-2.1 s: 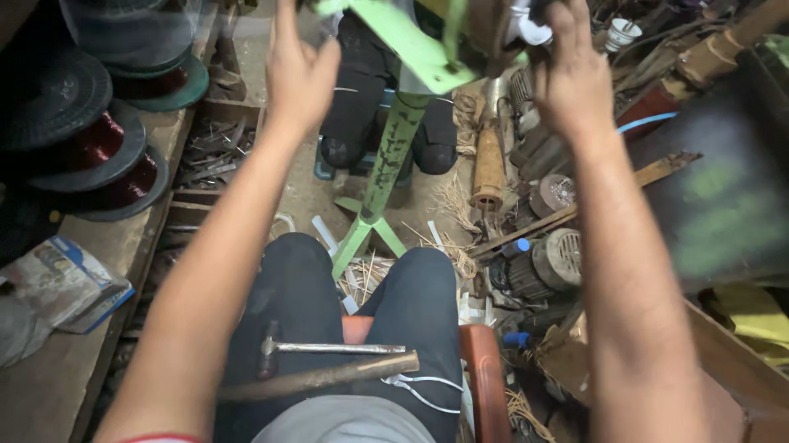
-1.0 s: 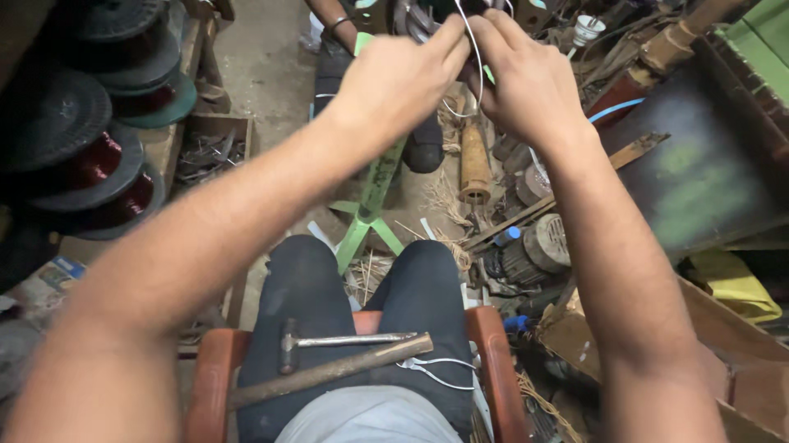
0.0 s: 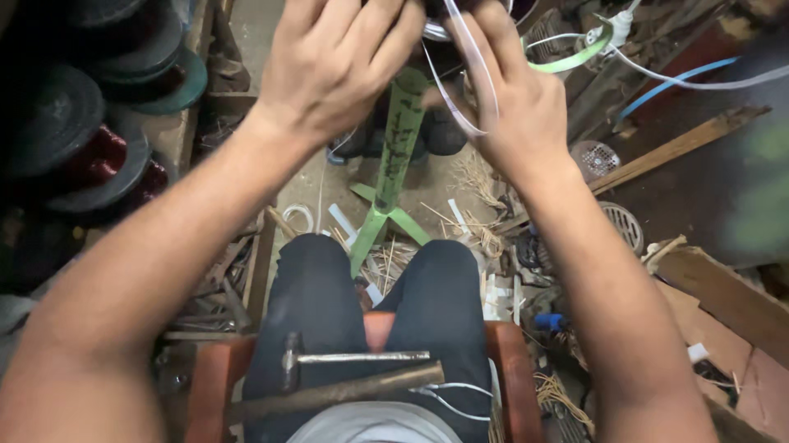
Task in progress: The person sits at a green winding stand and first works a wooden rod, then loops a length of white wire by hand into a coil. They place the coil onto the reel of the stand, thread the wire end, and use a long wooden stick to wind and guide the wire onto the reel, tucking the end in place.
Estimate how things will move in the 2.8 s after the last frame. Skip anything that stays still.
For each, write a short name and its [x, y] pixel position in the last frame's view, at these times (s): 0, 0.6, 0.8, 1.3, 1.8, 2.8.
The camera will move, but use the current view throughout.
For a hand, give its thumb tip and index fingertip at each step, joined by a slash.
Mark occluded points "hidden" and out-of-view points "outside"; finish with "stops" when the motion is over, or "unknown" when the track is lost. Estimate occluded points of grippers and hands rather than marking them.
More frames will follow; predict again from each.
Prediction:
motor stator with white wire windings: [456, 20] [449, 3] [443, 20] [448, 0] [484, 0] outside
left hand: [392, 53]/[400, 8] [387, 38]/[413, 5] [381, 66]/[405, 12] [446, 64]/[448, 12] [461, 44]/[460, 16] [441, 61]/[450, 17]
right hand: [439, 89]/[466, 25] [465, 67]/[459, 24] [450, 91]/[453, 23] [504, 30]/[495, 18] [512, 33]/[506, 24] [488, 39]/[492, 22]

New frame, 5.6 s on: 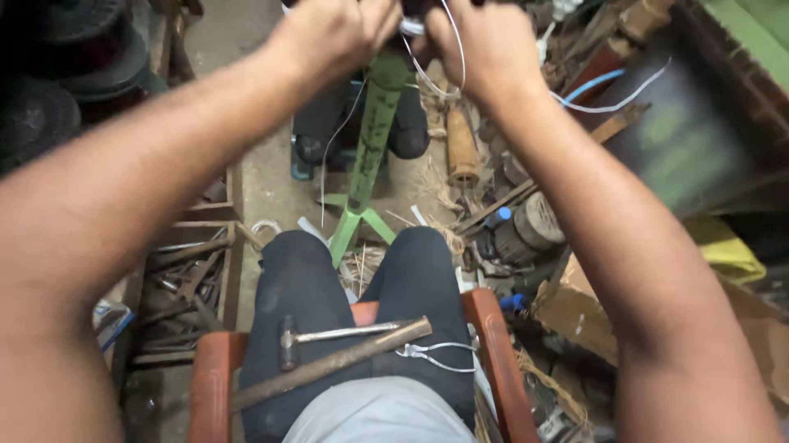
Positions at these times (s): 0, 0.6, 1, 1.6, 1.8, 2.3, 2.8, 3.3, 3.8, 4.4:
long thin wooden stick: hidden hidden hidden hidden hidden hidden hidden hidden [437, 265] [451, 222]
right hand: [446, 34]/[444, 23] [444, 45]/[440, 16] [443, 110]/[457, 58] [410, 327]/[411, 308] [421, 327]/[422, 306] [447, 300]/[450, 282] [466, 266]/[465, 263] [439, 260]/[438, 253] [433, 263]/[437, 260] [449, 209]/[455, 205]

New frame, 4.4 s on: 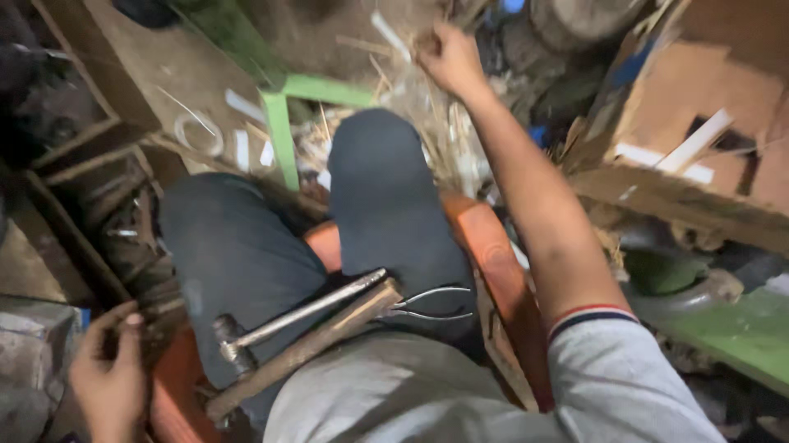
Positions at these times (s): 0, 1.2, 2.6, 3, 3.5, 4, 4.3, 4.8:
long thin wooden stick: [417, 74] [557, 321] [497, 277] [504, 283] [505, 282] [509, 285] [499, 317] [490, 327]
left hand: [133, 321]/[133, 314] [213, 379]/[196, 370] [246, 284]/[238, 273] [245, 284]/[237, 273] [247, 281]/[240, 269] [248, 279]/[239, 268] [226, 280]/[218, 272] [227, 276]/[222, 265]
right hand: [408, 52]/[417, 39] [461, 263]/[454, 257] [341, 251]/[337, 239] [339, 255]/[336, 244] [337, 257]/[334, 244] [335, 259]/[332, 245] [329, 280]/[323, 260] [327, 287]/[325, 271]

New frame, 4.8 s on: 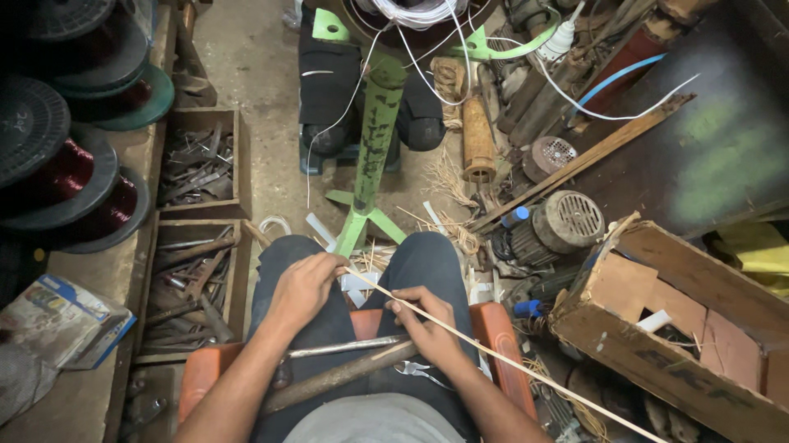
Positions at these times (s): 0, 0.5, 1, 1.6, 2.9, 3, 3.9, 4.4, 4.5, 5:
long thin wooden stick: [505, 358] [497, 353] [477, 341] [479, 343] [511, 329] [509, 327] [490, 334] stops
left hand: [338, 275]/[343, 264] [337, 274]/[341, 263] [338, 274]/[339, 264] [339, 274]/[342, 265] [450, 46]/outside [454, 51]/outside stops
right hand: [397, 304]/[397, 296] [395, 304]/[395, 296] [396, 303]/[394, 294] [399, 305]/[398, 296] [449, 278]/[450, 270] [448, 278]/[450, 271] [437, 286]/[439, 277] stops

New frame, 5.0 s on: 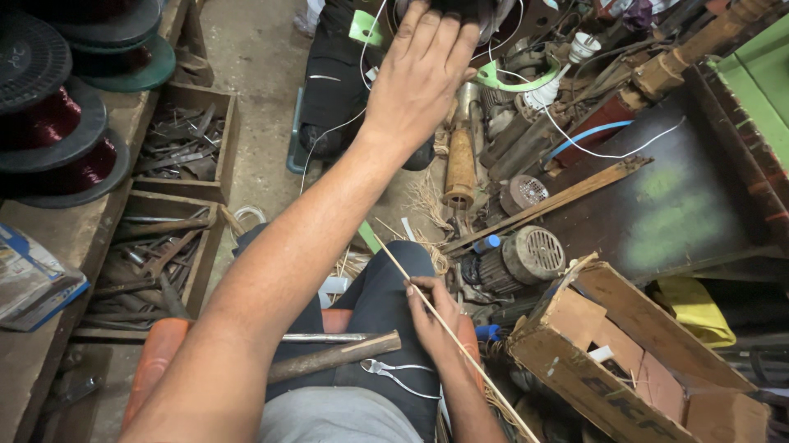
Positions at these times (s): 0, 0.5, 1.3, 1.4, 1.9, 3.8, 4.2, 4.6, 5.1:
long thin wooden stick: [457, 340] [515, 311] [616, 170] [618, 156] [587, 221] hidden [563, 213] [520, 199] [526, 91]
left hand: [472, 71]/[468, 18] [488, 77]/[463, 30] [491, 65]/[472, 26] [490, 64]/[473, 24] [472, 38]/[470, 27] unknown
right hand: [412, 289]/[416, 281] [487, 271]/[495, 264] [510, 47]/[515, 37] [509, 41]/[513, 34] [496, 51]/[499, 48] unknown

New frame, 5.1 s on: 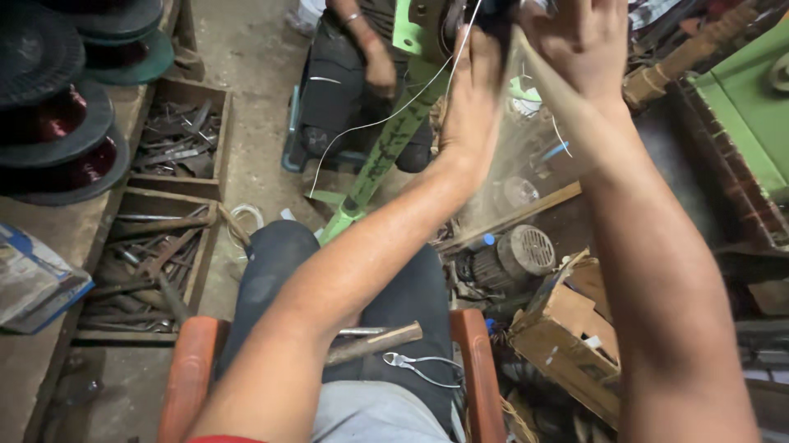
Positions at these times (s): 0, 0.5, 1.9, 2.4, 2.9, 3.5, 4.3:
motor stator with white wire windings: [496, 17] [496, 17] hidden hidden hidden [540, 5] [532, 3]
long thin wooden stick: [561, 105] [554, 234] [542, 276] [534, 269] [530, 265] [616, 281] [693, 152]
left hand: [475, 86]/[479, 37] [484, 87]/[500, 35] unknown
right hand: [528, 27]/[530, 9] [551, 108]/[558, 98] [495, 218]/[493, 219] [487, 215]/[486, 214] [491, 215]/[491, 215] [573, 221]/[581, 217] [602, 55]/[607, 51]

